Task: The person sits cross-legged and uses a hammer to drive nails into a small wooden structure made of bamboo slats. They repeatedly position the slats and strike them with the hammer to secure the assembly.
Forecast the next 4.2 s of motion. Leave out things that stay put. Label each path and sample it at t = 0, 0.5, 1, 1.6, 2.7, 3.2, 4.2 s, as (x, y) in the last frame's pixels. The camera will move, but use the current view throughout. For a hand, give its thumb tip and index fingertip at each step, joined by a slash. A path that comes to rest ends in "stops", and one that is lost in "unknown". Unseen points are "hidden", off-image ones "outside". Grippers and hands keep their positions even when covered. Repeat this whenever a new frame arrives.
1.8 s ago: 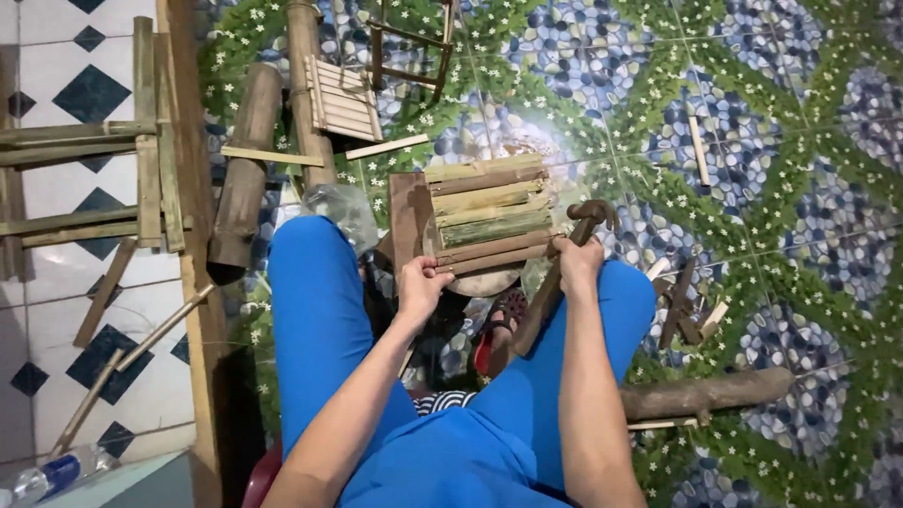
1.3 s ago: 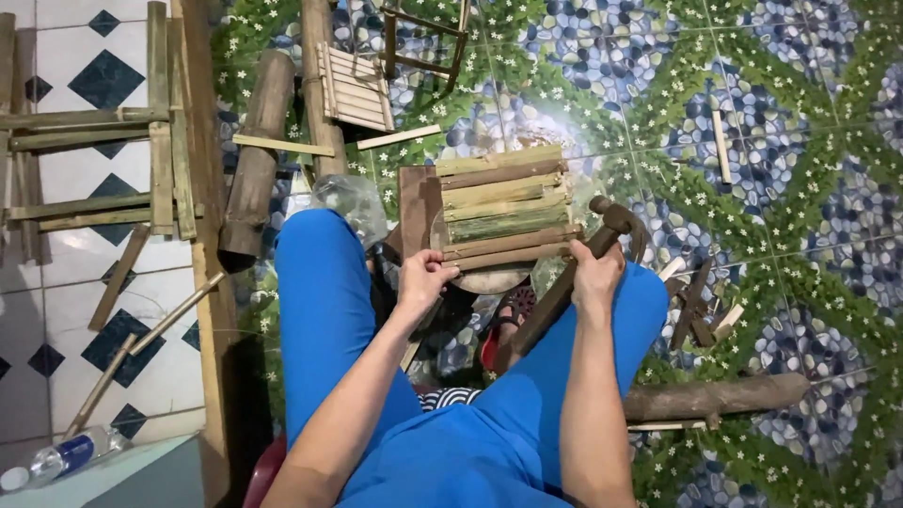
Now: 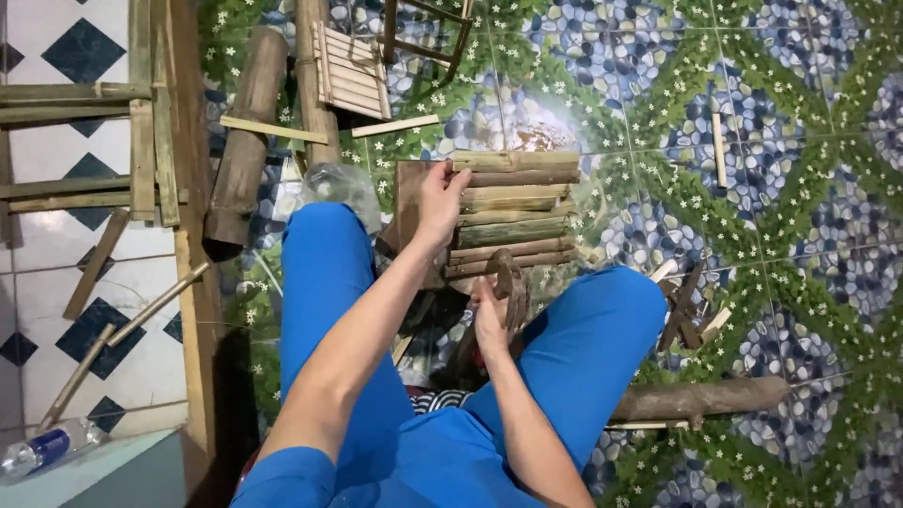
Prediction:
bamboo slat panel: (512, 213) (480, 210) (458, 232) (469, 237) (459, 229) (458, 241) (470, 250)
claw hammer with wooden handle: (487, 317) (524, 307) (520, 317) (518, 331) (520, 304) (518, 311) (560, 320)
left hand: (466, 171)/(461, 162) (421, 177)/(418, 172) (396, 183)/(396, 188) (416, 243)/(408, 252) (481, 276)/(480, 224) (486, 280)/(478, 229) (437, 218)/(425, 194)
right hand: (481, 273)/(478, 283) (545, 263)/(550, 270) (527, 269)/(539, 287) (533, 270)/(561, 280) (496, 233)/(501, 233) (492, 228)/(509, 228) (566, 275)/(584, 267)

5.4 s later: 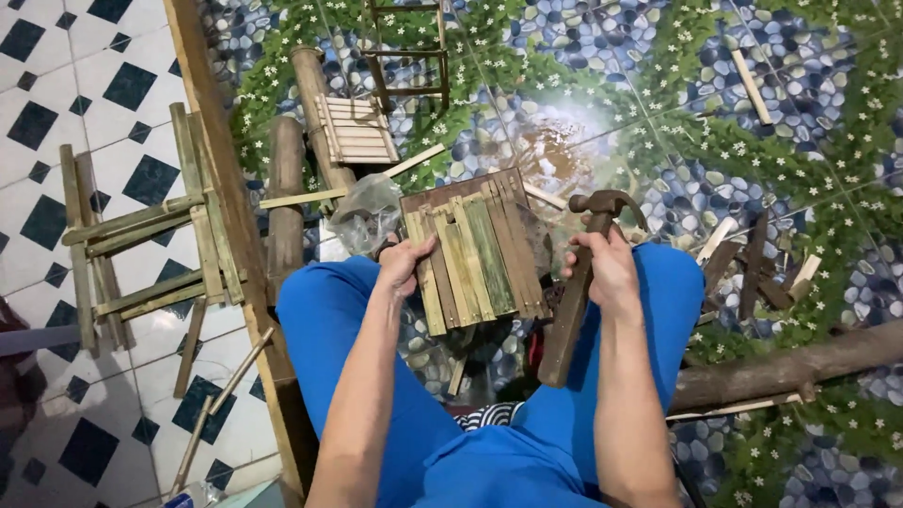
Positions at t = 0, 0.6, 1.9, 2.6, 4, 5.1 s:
bamboo slat panel: (476, 258) (456, 242) (458, 237) (458, 239) (468, 256) (466, 251)
claw hammer with wooden handle: (578, 286) (546, 309) (561, 355) (554, 358) (570, 334) (561, 300)
left hand: (430, 236)/(425, 240) (434, 232)/(422, 231) (497, 257)/(487, 223) (497, 257)/(488, 225) (440, 215)/(440, 199) (504, 251)/(506, 219)
right hand: (577, 238)/(584, 218) (525, 262)/(519, 247) (540, 297)/(537, 299) (528, 309)/(536, 292) (573, 281)/(571, 276) (530, 247)/(528, 244)

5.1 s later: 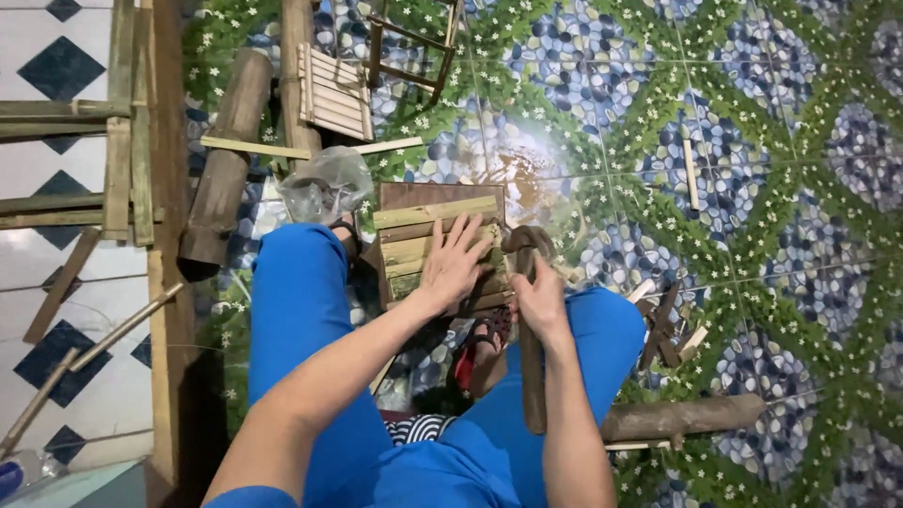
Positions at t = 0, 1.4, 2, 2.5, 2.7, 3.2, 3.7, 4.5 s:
claw hammer with wooden handle: (531, 330) (515, 298) (522, 296) (531, 284) (540, 268) (524, 273) (533, 280) (526, 374)
left hand: (479, 267)/(489, 237) (492, 244)/(487, 208) (493, 248)/(486, 206) (486, 245)/(485, 201) (490, 247)/(484, 203) (492, 245)/(481, 204) (489, 247)/(481, 203) (500, 281)/(497, 240)
right hand: (513, 272)/(512, 268) (506, 250)/(523, 228) (505, 245)/(523, 226) (518, 238)/(527, 220) (531, 225)/(547, 200) (504, 230)/(517, 209) (512, 241)/(524, 216) (519, 328)/(528, 305)

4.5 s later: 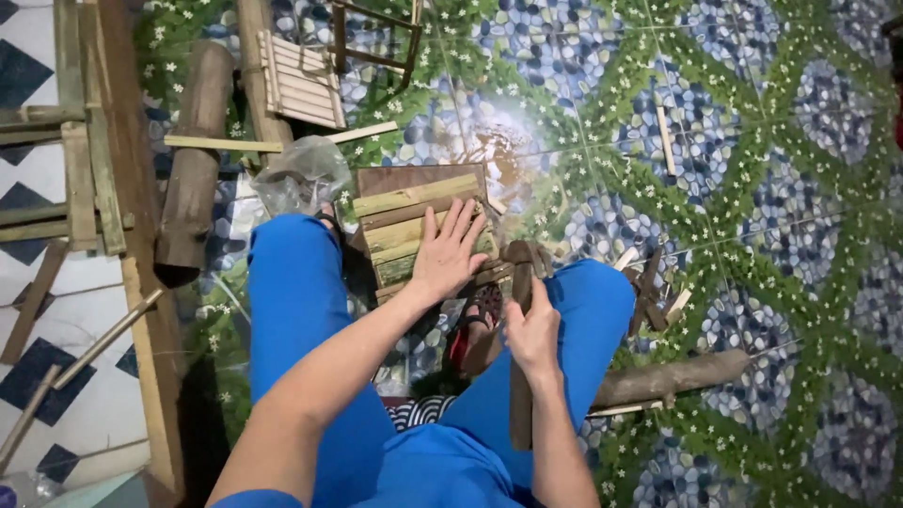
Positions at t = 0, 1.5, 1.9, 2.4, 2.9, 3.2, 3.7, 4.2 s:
bamboo slat panel: (426, 240) (426, 240) (426, 240) (426, 240) (432, 241) (434, 242) (441, 226) (445, 223)
claw hammer with wooden handle: (522, 346) (496, 297) (494, 300) (495, 303) (496, 303) (495, 305) (493, 306) (443, 301)
left hand: (489, 256)/(483, 216) (477, 261)/(450, 209) (477, 262)/(451, 209) (451, 234)/(434, 196) (374, 238)/(367, 228) (373, 231)/(368, 224) (385, 216)/(378, 197) (386, 238)/(380, 226)
right hand: (512, 301)/(519, 278) (482, 258)/(484, 232) (486, 260)/(490, 232) (486, 253)/(491, 251) (484, 263)/(488, 265) (483, 261)/(487, 263) (484, 259)/(491, 246) (411, 268)/(417, 245)

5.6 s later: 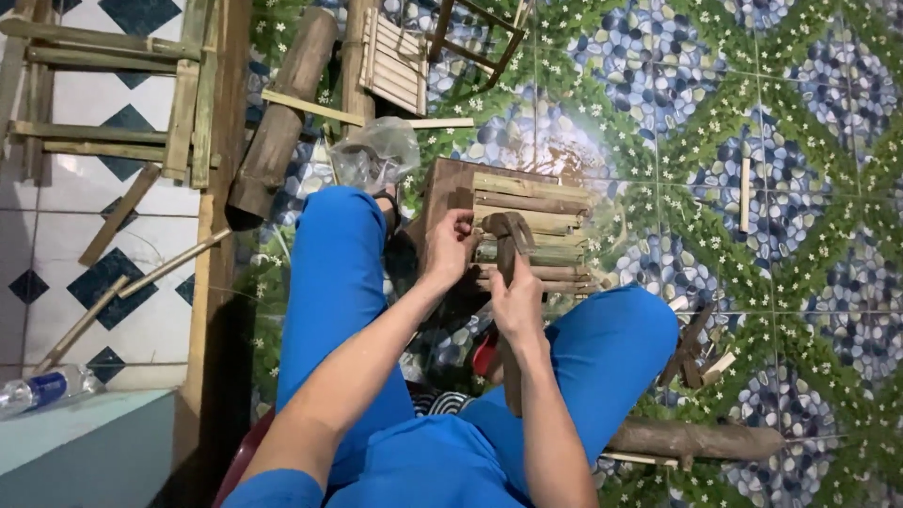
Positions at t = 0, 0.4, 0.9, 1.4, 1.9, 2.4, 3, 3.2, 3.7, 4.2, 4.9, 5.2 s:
claw hammer with wooden handle: (509, 313) (510, 315) (516, 321) (513, 336) (517, 319) (518, 310) (515, 308) (514, 311) (521, 305) (515, 292) (527, 318) (528, 350)
left hand: (478, 238)/(473, 216) (469, 232)/(472, 224) (473, 237)/(475, 227) (478, 240)/(477, 230) (479, 234)/(477, 222) (482, 224)/(480, 222) (484, 228)/(488, 220) (483, 228)/(487, 222) (486, 227)/(488, 212) (486, 226)/(489, 212) (484, 230)/(479, 212) (477, 251)/(472, 244)
right hand: (500, 268)/(508, 243) (497, 273)/(504, 253) (505, 275)/(518, 254) (502, 295)/(521, 267) (507, 269)/(521, 248) (508, 261)/(528, 241) (504, 259)/(523, 240) (504, 267)/(523, 250) (518, 259)/(517, 254) (507, 239)/(525, 219) (519, 269)/(519, 265) (518, 303)/(520, 286)

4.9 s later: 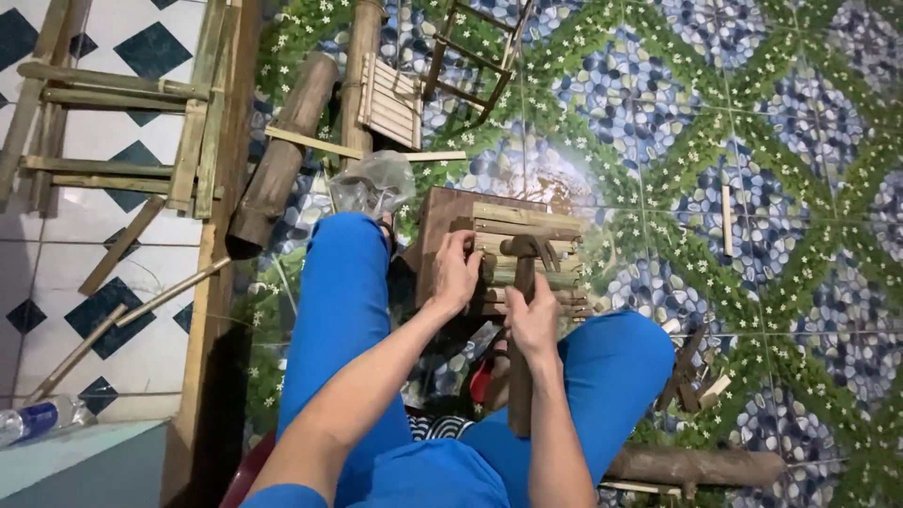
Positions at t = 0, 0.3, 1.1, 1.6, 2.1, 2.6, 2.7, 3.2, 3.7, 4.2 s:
claw hammer with wooden handle: (522, 336) (523, 367) (511, 364) (515, 392) (504, 397) (503, 402) (500, 404) (509, 402) (521, 396) (520, 395)
left hand: (478, 253)/(473, 236) (472, 274)/(468, 267) (474, 281)/(471, 277) (469, 290)/(469, 286) (470, 293)/(471, 287) (463, 295)/(471, 289) (466, 295)/(472, 290) (465, 300)/(472, 301) (482, 312)/(477, 307) (492, 311)/(474, 301)
right hand: (513, 289)/(513, 285) (513, 321)/(514, 305) (496, 318)/(510, 291) (500, 339)/(503, 325) (491, 344)/(501, 322) (486, 354)/(495, 333) (483, 357)/(493, 334) (494, 352)/(497, 336) (513, 342)/(515, 343) (512, 342)/(516, 345)

